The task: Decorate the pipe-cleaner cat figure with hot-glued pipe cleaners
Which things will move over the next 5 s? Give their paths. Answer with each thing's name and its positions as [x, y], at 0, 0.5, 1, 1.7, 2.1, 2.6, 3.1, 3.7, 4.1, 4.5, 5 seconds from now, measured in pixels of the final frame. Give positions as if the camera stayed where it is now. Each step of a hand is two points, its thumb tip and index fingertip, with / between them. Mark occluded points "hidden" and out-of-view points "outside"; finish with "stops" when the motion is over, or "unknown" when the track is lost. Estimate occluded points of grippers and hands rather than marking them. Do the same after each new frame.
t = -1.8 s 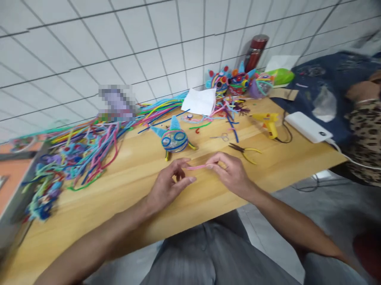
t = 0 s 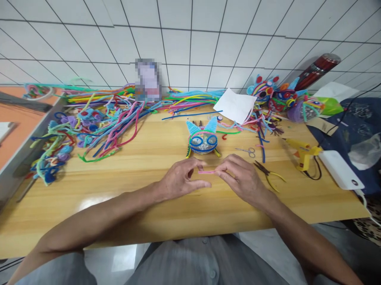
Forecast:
short pink pipe cleaner: [207, 172] [211, 167] [209, 171] [212, 166] [210, 167] [212, 166] [211, 173] [228, 156] [230, 161] stops
yellow hot glue gun: [304, 151] [304, 151] [304, 151] [304, 151] [304, 151] [304, 151] [304, 151] [304, 151] [305, 152] [305, 144] [248, 152]
left hand: [211, 183]/[207, 171] [210, 170]/[205, 181] [208, 172]/[203, 182] [208, 168]/[203, 180] [209, 170]/[202, 182] [208, 168]/[203, 180] [212, 172]/[209, 183] [201, 149]/[188, 124] [205, 151]/[199, 131] [209, 159]/[203, 132] [211, 157]/[203, 131]
right hand: [217, 169]/[217, 175] [217, 167]/[216, 164] [213, 168]/[215, 173] [216, 162]/[216, 165] [214, 163]/[218, 168] [217, 163]/[217, 159] [215, 169]/[210, 172] [241, 153]/[239, 156] [307, 158]/[317, 162] [290, 147]/[291, 150] [240, 161]/[237, 159]

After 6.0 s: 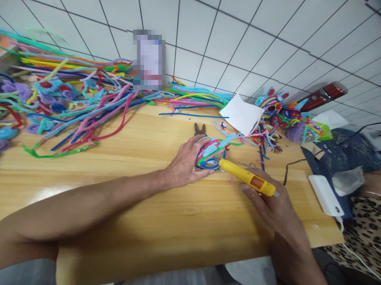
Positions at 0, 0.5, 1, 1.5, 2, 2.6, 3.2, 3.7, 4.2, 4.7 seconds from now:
yellow hot glue gun: [248, 178] [251, 177] [251, 176] [253, 175] [251, 176] [252, 176] [258, 172] [260, 168] stops
right hand: [242, 182]/[237, 176] [243, 182]/[239, 176] [244, 182]/[241, 178] [244, 181]/[240, 178] [243, 182]/[238, 178] [243, 181]/[240, 179] [246, 180]/[242, 179] [247, 175]/[242, 181] stops

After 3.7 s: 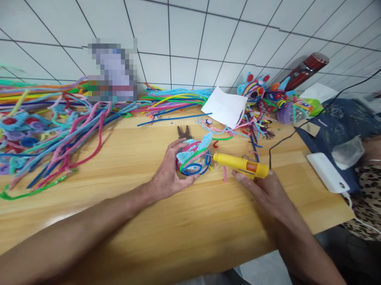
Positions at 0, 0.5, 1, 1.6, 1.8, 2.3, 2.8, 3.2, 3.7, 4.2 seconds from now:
yellow hot glue gun: [242, 165] [241, 163] [241, 164] [242, 162] [242, 163] [241, 163] [242, 163] [241, 168] [317, 155] [303, 161]
right hand: [234, 173]/[232, 178] [234, 171]/[233, 179] [234, 171]/[232, 178] [235, 170]/[235, 176] [234, 170]/[234, 176] [235, 169]/[235, 176] [235, 170]/[233, 177] [232, 177]/[230, 182] [306, 159]/[296, 160] [301, 168]/[308, 165]

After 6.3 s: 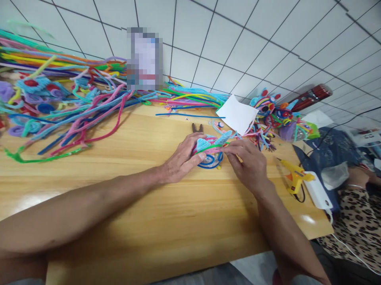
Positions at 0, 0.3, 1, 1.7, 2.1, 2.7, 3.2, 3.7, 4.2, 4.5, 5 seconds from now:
short pink pipe cleaner: [215, 150] [216, 151] [214, 152] [213, 152] [210, 151] [208, 152] [207, 152] [209, 153] stops
right hand: [227, 151]/[219, 150] [226, 152]/[216, 151] [227, 154]/[217, 152] [226, 159]/[222, 145] [221, 162]/[215, 149] [220, 162]/[212, 150] [216, 164]/[212, 151] [215, 165]/[212, 152] [216, 164]/[223, 147] [226, 158]/[224, 152] [221, 159]/[217, 155]

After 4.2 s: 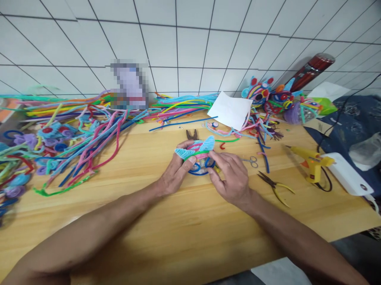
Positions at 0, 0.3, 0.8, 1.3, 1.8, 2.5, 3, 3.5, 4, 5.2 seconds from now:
right hand: [210, 168]/[208, 151] [219, 160]/[214, 155] [214, 161]/[208, 158] [214, 161]/[207, 157] [214, 163]/[204, 159] [213, 164]/[205, 155] [211, 165]/[205, 155] [206, 168]/[199, 156] [205, 169]/[201, 152] [209, 167]/[213, 148]

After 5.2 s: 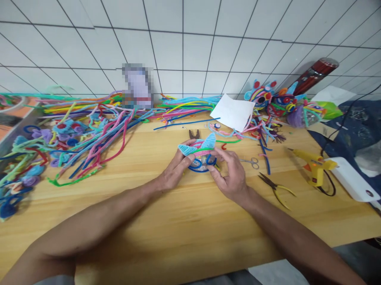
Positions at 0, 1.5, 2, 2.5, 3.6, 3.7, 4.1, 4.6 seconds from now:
left hand: [192, 156]/[195, 141] [189, 154]/[192, 140] [201, 137]/[194, 121] [211, 151]/[197, 143] [183, 155]/[182, 139] unknown
right hand: [210, 165]/[214, 146] [219, 148]/[215, 144] [213, 150]/[210, 149] [215, 149]/[211, 149] [213, 147]/[208, 141] [211, 148]/[206, 141] [209, 144]/[205, 143] [208, 147]/[206, 145]

